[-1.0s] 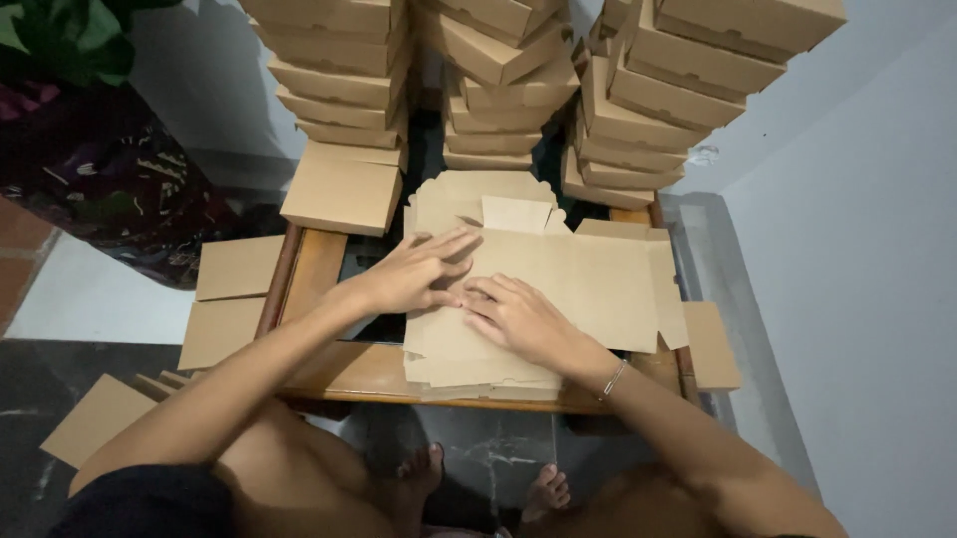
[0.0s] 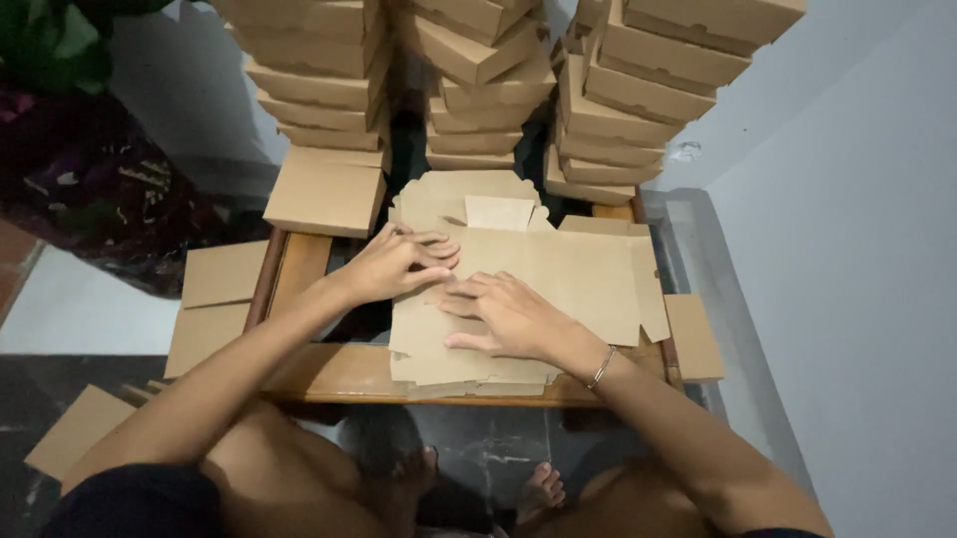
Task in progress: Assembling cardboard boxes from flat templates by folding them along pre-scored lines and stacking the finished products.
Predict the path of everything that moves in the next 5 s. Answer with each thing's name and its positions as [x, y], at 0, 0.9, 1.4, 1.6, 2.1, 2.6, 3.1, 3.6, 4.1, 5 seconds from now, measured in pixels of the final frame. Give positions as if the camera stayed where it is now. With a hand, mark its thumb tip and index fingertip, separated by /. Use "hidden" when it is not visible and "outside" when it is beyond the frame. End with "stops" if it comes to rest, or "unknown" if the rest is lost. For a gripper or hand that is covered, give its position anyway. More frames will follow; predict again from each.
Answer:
flat brown cardboard box template: [534, 281] [534, 281] [532, 282] [531, 281] [528, 273] [530, 275] [524, 273] [523, 266] stops
left hand: [450, 273]/[452, 273] [455, 267]/[450, 279] [460, 261]/[444, 277] [460, 260]/[441, 272] [457, 258]/[440, 271] [452, 269]/[445, 274] [464, 315]/[452, 274] [459, 285]/[441, 285] [463, 329]/[458, 303] [463, 304]/[455, 305]
right hand: [444, 346]/[436, 305] [436, 341]/[437, 310] [446, 334]/[446, 308] [432, 340]/[440, 311] [443, 329]/[444, 311] [466, 321]/[459, 309] [504, 313]/[497, 304] [503, 333]/[498, 291] [485, 319]/[485, 307] [480, 298]/[487, 305]

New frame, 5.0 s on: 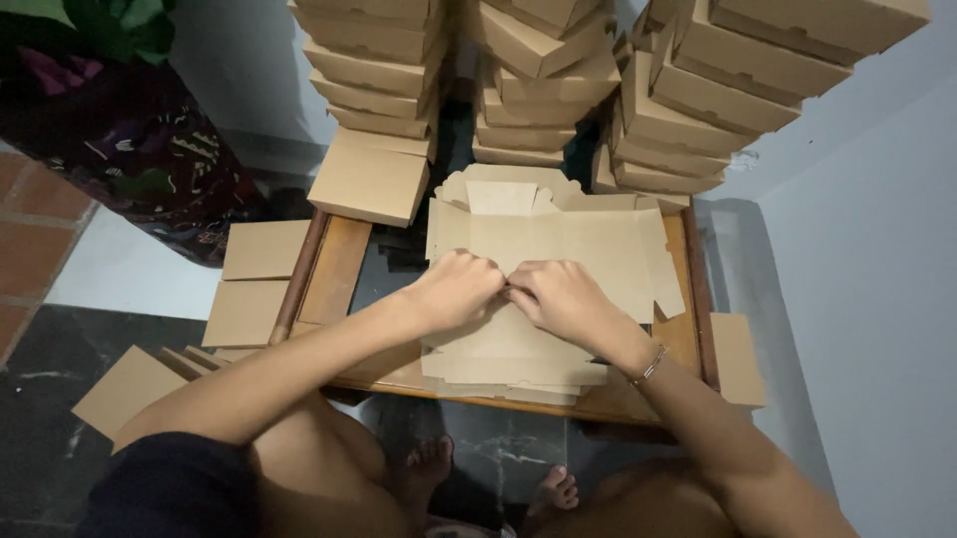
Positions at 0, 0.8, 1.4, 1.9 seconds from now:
left hand: [494, 294]/[486, 294] [494, 273]/[500, 264] [492, 276]/[500, 254] [486, 274]/[503, 261]
right hand: [515, 291]/[521, 298] [513, 276]/[514, 270] [542, 288]/[528, 285] [558, 297]/[528, 298]

